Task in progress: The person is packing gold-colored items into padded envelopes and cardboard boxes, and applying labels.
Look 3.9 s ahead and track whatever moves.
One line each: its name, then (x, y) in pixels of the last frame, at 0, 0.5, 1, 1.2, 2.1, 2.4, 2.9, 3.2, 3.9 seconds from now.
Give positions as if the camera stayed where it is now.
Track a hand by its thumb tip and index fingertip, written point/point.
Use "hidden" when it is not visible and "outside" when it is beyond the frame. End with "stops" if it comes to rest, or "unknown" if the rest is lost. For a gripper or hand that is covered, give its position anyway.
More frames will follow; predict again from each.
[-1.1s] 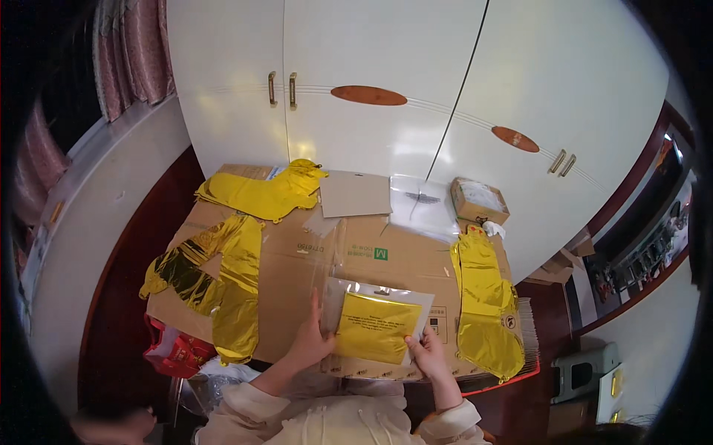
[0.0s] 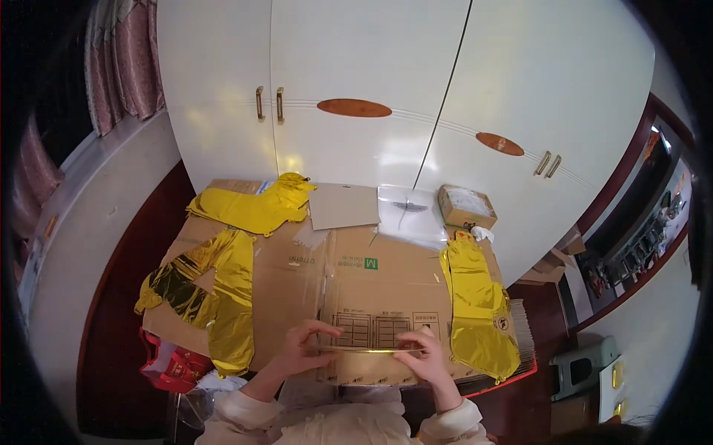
clear packet of gold foil: (368, 350) (368, 354) (371, 356) (376, 360) (429, 418) (471, 409) hidden hidden hidden
left hand: (333, 355)/(332, 334) (336, 354)/(338, 346) (333, 345)/(337, 339) (340, 339)/(339, 326) (387, 414)/(396, 409) (440, 415)/(452, 407) (470, 382)/(477, 375) (476, 381)/(475, 370) (468, 390)/(469, 376)
right hand: (392, 357)/(398, 338) (387, 359)/(392, 352) (398, 356)/(399, 349) (406, 357)/(407, 350) (450, 430)/(451, 422) (493, 426)/(491, 420) (509, 380)/(509, 374) (507, 370)/(507, 366) (504, 374)/(506, 371)

